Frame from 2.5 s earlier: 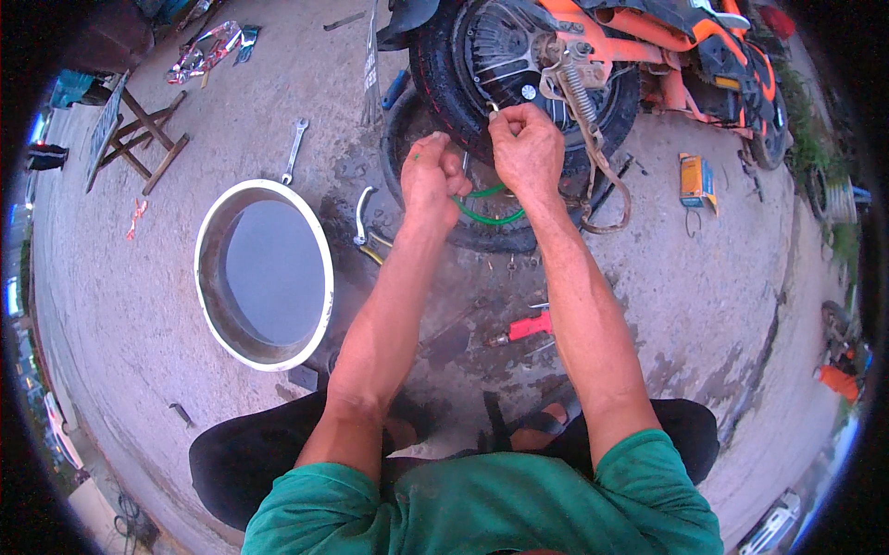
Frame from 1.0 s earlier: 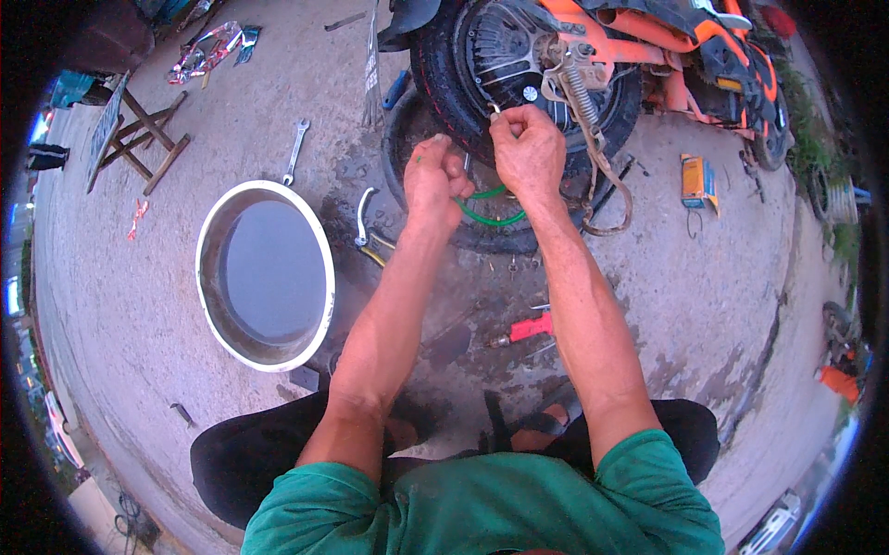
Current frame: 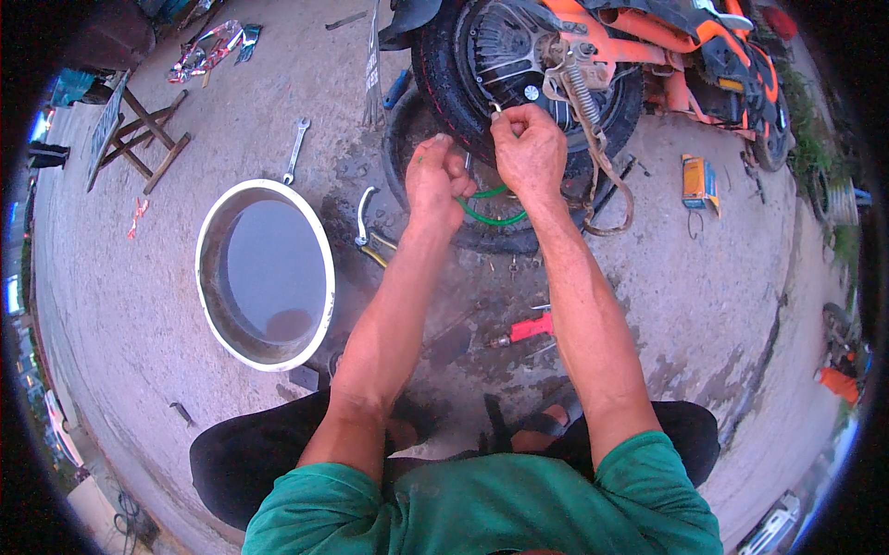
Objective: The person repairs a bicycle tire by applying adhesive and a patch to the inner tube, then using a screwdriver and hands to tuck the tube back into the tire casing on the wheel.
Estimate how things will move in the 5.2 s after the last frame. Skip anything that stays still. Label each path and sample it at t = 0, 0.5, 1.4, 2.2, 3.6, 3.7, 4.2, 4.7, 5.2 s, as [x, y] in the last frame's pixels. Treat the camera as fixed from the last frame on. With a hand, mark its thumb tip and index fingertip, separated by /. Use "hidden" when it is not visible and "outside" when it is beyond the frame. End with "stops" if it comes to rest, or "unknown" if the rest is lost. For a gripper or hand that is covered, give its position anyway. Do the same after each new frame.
green air hose: [490, 222] [490, 222] [491, 223] [492, 224] [494, 225] [494, 227] [495, 227] [490, 227] [449, 258]
left hand: [441, 139]/[448, 141] [441, 140]/[448, 142] [443, 143]/[451, 148] [447, 145]/[451, 151] [449, 147]/[455, 154] [448, 147]/[454, 154] [450, 147]/[456, 154] [442, 150]/[452, 156] [330, 181]/[362, 173]

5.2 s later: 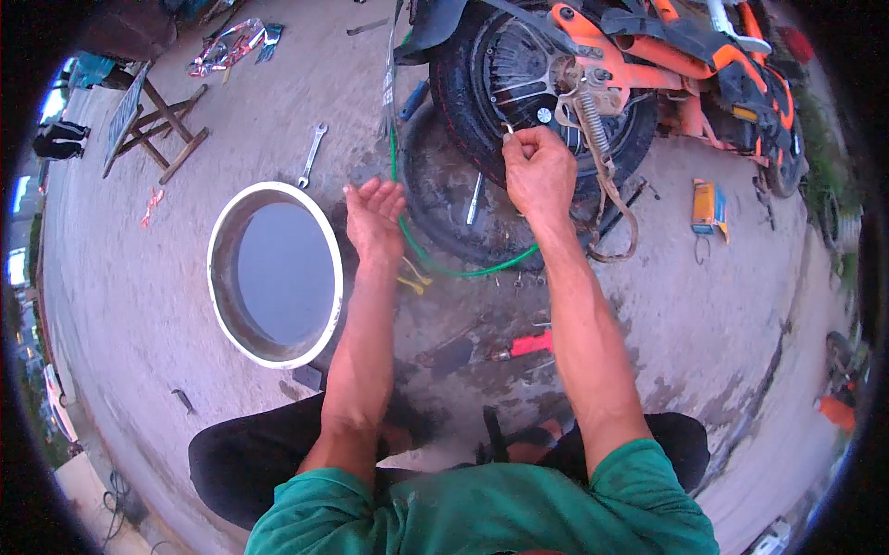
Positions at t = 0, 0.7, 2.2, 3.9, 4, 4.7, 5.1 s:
green air hose: [456, 273] [479, 270] [480, 273] [451, 270] stops
left hand: [344, 189]/[376, 182] [390, 162]/[425, 157] [425, 142]/[459, 143] [392, 215]/[382, 238] [376, 224]/[366, 246] [329, 237]/[321, 250] [441, 117]/[471, 120]

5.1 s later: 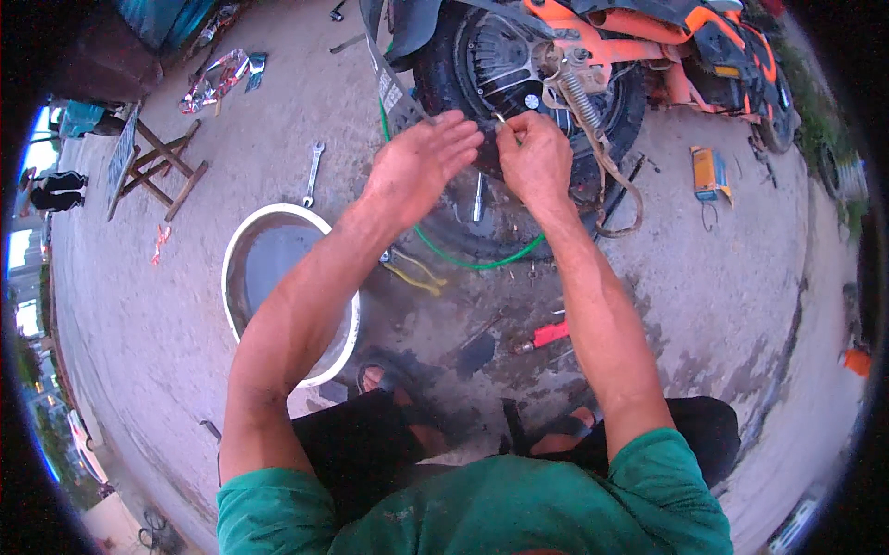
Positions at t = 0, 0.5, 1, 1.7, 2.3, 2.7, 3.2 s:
left hand: [434, 118]/[464, 118] [418, 142]/[438, 136] [313, 240]/[310, 244] [447, 134]/[465, 119] [451, 143]/[443, 139] [490, 135]/[465, 124] [490, 127]/[457, 107]

